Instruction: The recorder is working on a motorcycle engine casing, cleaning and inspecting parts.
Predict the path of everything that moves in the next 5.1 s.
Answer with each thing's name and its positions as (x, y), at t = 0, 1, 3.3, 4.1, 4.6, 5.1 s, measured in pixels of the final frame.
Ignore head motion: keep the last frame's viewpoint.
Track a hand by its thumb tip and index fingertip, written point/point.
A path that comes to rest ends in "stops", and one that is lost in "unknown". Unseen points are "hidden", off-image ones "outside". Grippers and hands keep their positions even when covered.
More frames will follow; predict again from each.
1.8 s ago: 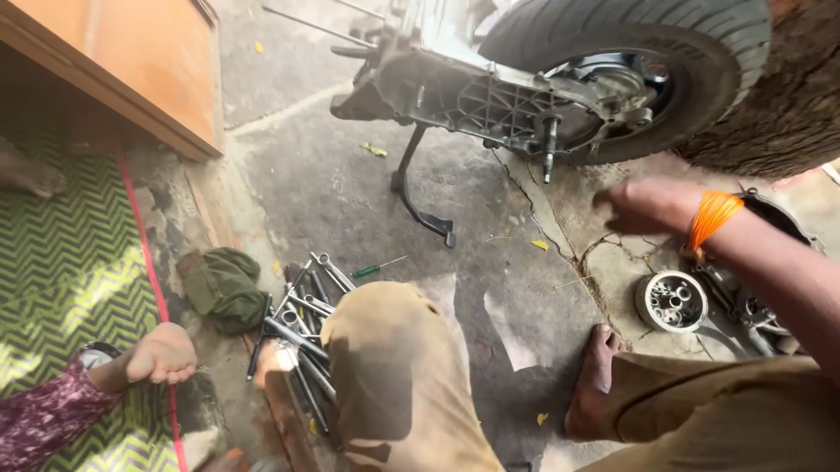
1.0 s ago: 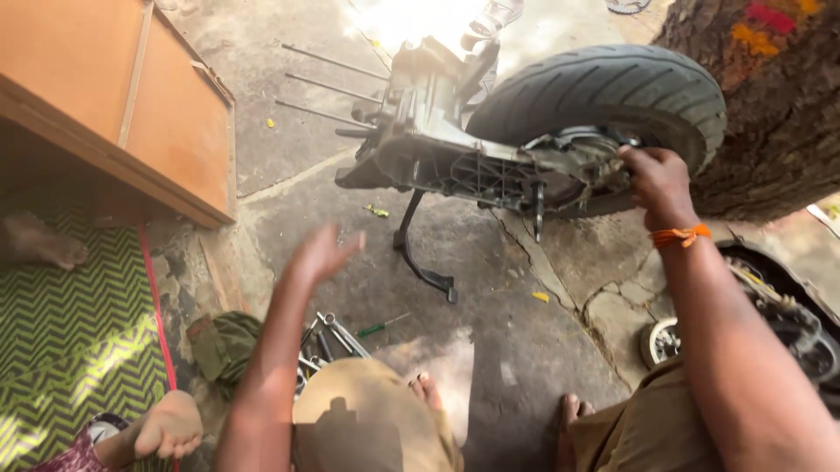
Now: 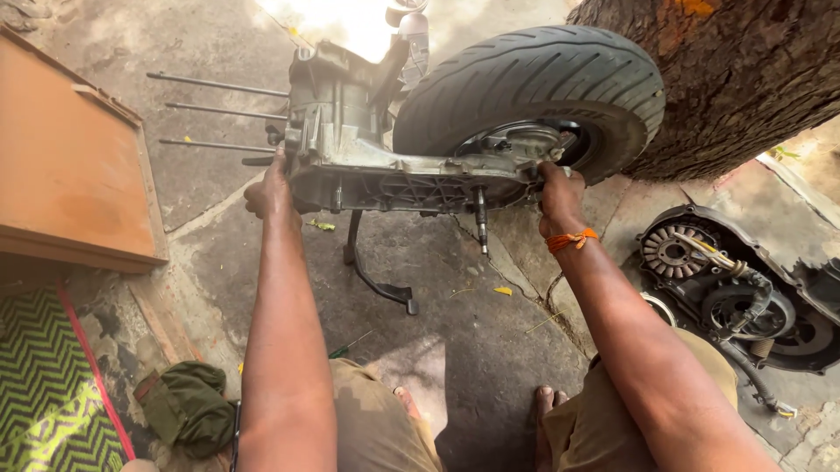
scooter engine casing with rear wheel: (453, 155) (463, 160) (447, 165) (451, 180) stops
left hand: (282, 148)/(264, 186) (284, 213)/(299, 208) (295, 239)/(265, 252) (207, 219)/(213, 231) (186, 207)/(182, 225) (234, 250)/(213, 247)
right hand: (542, 162)/(547, 169) (567, 158)/(569, 171) (563, 108)/(546, 108) (387, 226)/(402, 225) (388, 191)/(387, 219) (394, 205)/(390, 232)

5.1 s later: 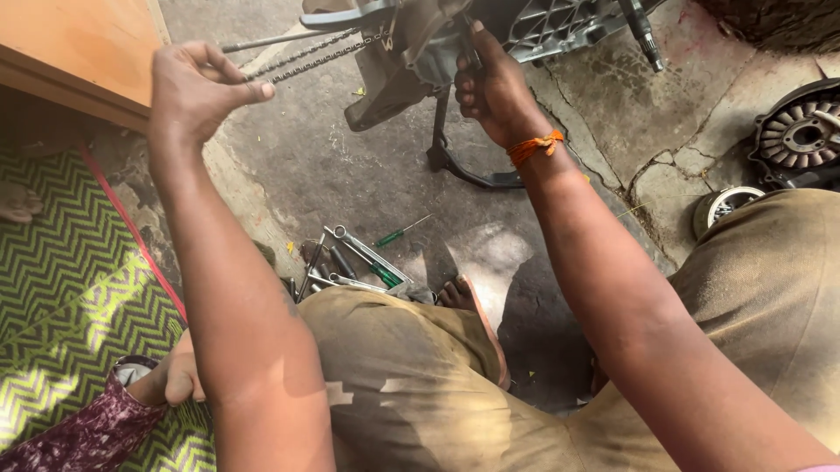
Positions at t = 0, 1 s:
left hand: (266, 86)/(240, 78) (295, 105)/(291, 95)
right hand: (480, 24)/(468, 67) (646, 105)/(615, 128)

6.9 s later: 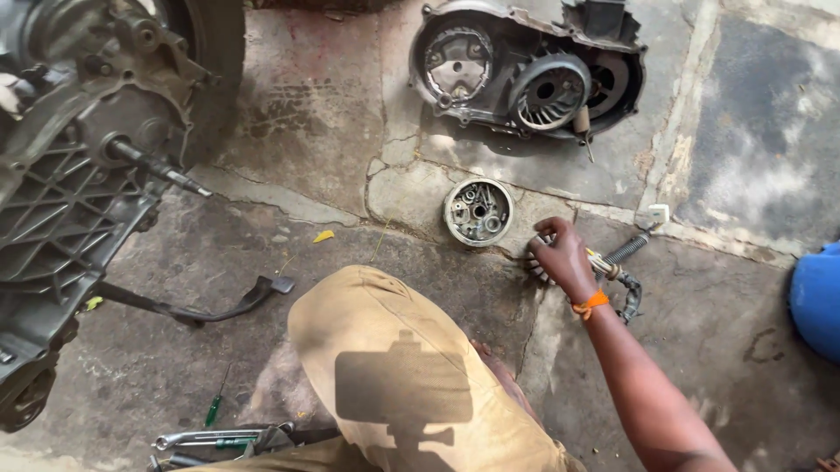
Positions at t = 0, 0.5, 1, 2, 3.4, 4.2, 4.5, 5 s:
stator coil with wiring harness: (551, 260) (599, 293) (599, 293) (599, 293) hidden hidden hidden hidden
small metal nut: hidden hidden hidden outside (75, 430) (58, 413) stops
dark metal spacer ring: hidden hidden hidden (319, 410) (99, 359) (11, 371) (11, 363) hidden
right hand: (530, 242)/(539, 227) (524, 100)/(522, 90) unknown

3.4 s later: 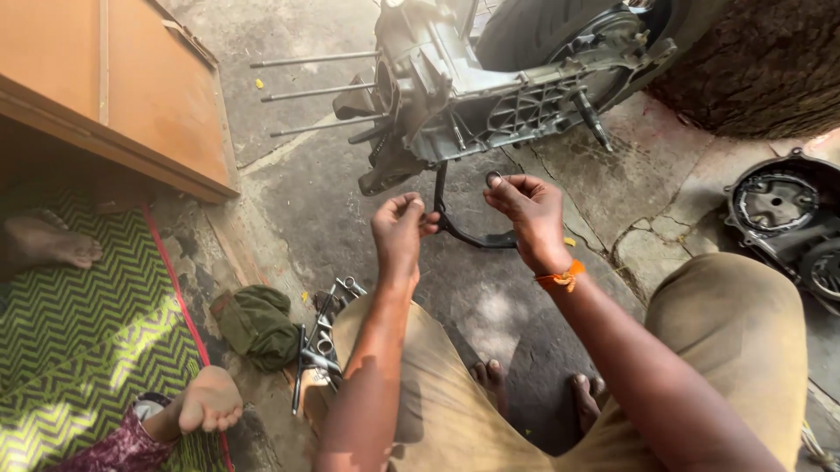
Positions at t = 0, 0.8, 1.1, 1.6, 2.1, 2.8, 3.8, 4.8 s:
small metal nut: (420, 210) (422, 192) (423, 193) (427, 192) (430, 192) (435, 196) (436, 188) hidden
dark metal spacer ring: (493, 180) (462, 147) (459, 144) hidden hidden hidden (469, 149) (512, 219)
left hand: (417, 200)/(418, 197) (416, 189)/(425, 185) (418, 190)/(428, 184) (422, 191)/(432, 187) (425, 190)/(435, 186) (425, 195)/(436, 184) (431, 189)/(431, 183) (443, 131)/(449, 128)
right hand: (494, 184)/(492, 187) (450, 147)/(461, 144) (445, 139)/(462, 133) (448, 114)/(452, 111) (453, 105)/(452, 104) (440, 109)/(448, 108) (454, 142)/(467, 132) (511, 215)/(506, 216)

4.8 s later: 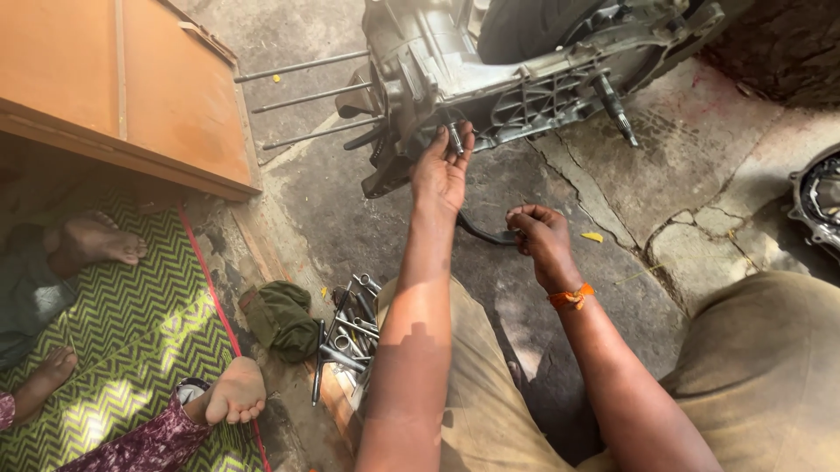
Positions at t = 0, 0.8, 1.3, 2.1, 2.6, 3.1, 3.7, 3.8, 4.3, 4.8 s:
dark metal spacer ring: (514, 220) (511, 218) (505, 221) (502, 223) (505, 223) (504, 223) (503, 225) (502, 226) (520, 223) (542, 221)
left hand: (444, 129)/(451, 125) (439, 126)/(471, 129) (461, 146)/(476, 148) (474, 163)/(474, 156) (458, 142)/(463, 156) (450, 140)/(469, 150) (445, 140)/(467, 148) (444, 141)/(465, 149) (407, 170)/(422, 173) (431, 157)/(443, 169)
right hand: (513, 217)/(509, 217) (511, 215)/(509, 211) (505, 217)/(503, 215) (502, 218)/(500, 218) (506, 219)/(503, 219) (506, 219)/(503, 219) (504, 222)/(502, 221) (503, 223)/(501, 222) (473, 249)/(472, 245) (531, 199)/(527, 201)

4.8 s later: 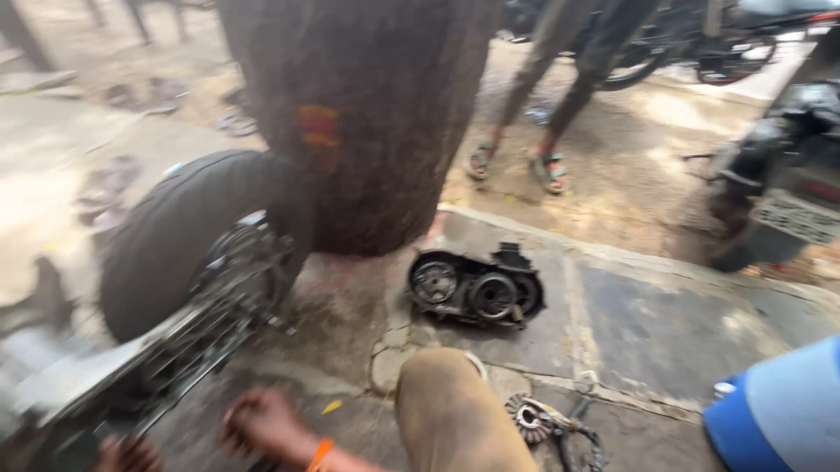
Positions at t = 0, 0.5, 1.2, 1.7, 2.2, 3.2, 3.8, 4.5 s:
small metal nut: hidden (134, 449) (139, 427) (138, 418) (132, 413) (136, 420) (135, 430) hidden
dark metal spacer ring: (236, 445) (249, 433) (256, 436) (290, 436) (286, 437) (265, 437) (252, 455) hidden
left hand: (106, 429)/(130, 432) (140, 436)/(145, 443) (152, 417)/(133, 421) (148, 418)/(129, 424) (149, 420)/(119, 421) (151, 421)/(120, 423) (153, 431)/(131, 429) outside
right hand: (231, 419)/(227, 423) (234, 435)/(230, 435) (243, 445)/(241, 446) (284, 444)/(280, 446) (280, 444)/(277, 448) (252, 450)/(251, 450) (254, 466)/(253, 455) outside

